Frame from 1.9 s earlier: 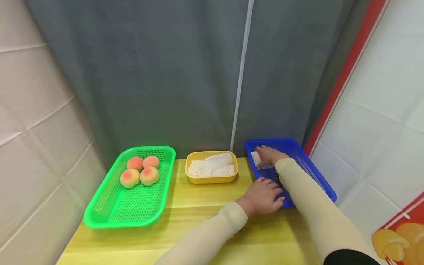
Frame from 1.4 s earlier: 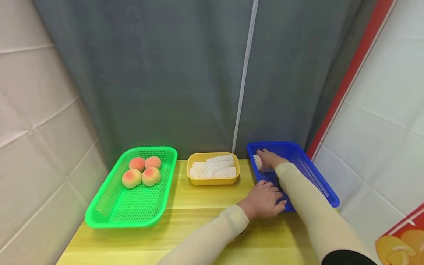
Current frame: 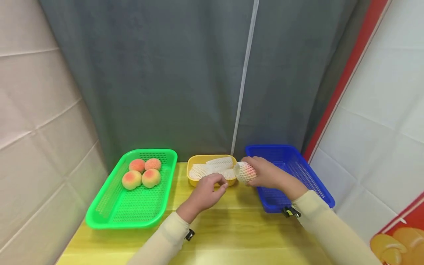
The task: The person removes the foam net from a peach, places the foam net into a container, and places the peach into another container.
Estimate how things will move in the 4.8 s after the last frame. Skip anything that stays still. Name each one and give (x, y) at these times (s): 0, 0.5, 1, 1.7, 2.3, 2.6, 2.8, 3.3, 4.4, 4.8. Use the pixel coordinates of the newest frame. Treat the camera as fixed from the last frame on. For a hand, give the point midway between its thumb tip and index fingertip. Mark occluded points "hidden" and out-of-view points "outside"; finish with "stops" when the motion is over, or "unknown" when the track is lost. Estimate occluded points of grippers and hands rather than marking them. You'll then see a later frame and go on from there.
yellow-pink peach: (246, 172) (219, 187) (212, 201) (208, 207) (212, 206) (213, 207) (212, 207) (211, 205) (219, 190) (218, 191)
white foam net sleeve: (244, 172) (218, 187) (211, 201) (208, 207) (212, 206) (213, 207) (212, 207) (212, 205) (219, 190) (217, 191)
left hand: (227, 188) (193, 183) (193, 187) (198, 193) (199, 197) (199, 199) (198, 199) (197, 200) (204, 191) (206, 193)
right hand: (244, 175) (217, 190) (210, 204) (207, 210) (213, 204) (216, 206) (214, 207) (212, 207) (218, 192) (217, 193)

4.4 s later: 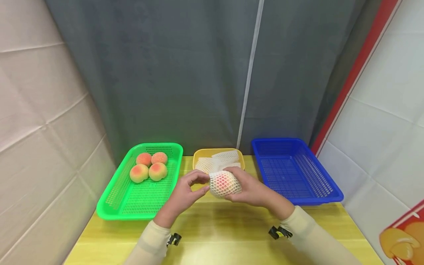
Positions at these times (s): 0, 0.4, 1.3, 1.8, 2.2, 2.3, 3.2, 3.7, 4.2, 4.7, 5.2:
yellow-pink peach: (225, 184) (224, 185) (221, 188) (219, 187) (216, 187) (216, 187) (210, 187) (208, 189) (207, 190) stops
white foam net sleeve: (225, 184) (223, 185) (221, 188) (221, 186) (221, 186) (221, 185) (227, 188) (228, 185) (218, 162) (204, 149) (202, 161)
right hand: (224, 186) (223, 187) (219, 190) (219, 190) (220, 190) (221, 190) (234, 194) (233, 188) (223, 164) (212, 151) (206, 161)

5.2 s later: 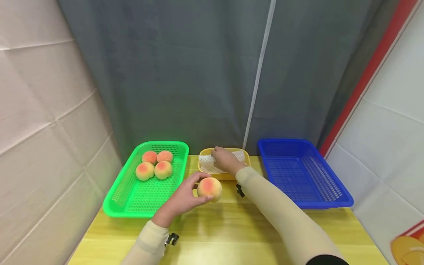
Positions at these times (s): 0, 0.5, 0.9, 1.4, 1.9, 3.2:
yellow-pink peach: (209, 189) (210, 191) (209, 191) (208, 192) (206, 191) (148, 175)
left hand: (212, 189) (212, 190) (212, 190) (210, 190) (208, 190) (148, 175)
right hand: (212, 161) (211, 170) (213, 171) (215, 164) (223, 175) (233, 194)

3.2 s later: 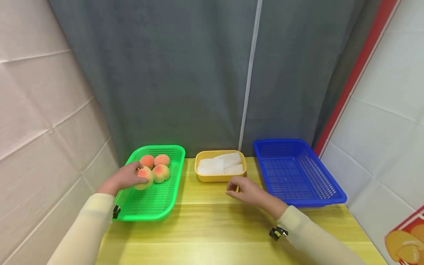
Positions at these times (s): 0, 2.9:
yellow-pink peach: (143, 178) (136, 191)

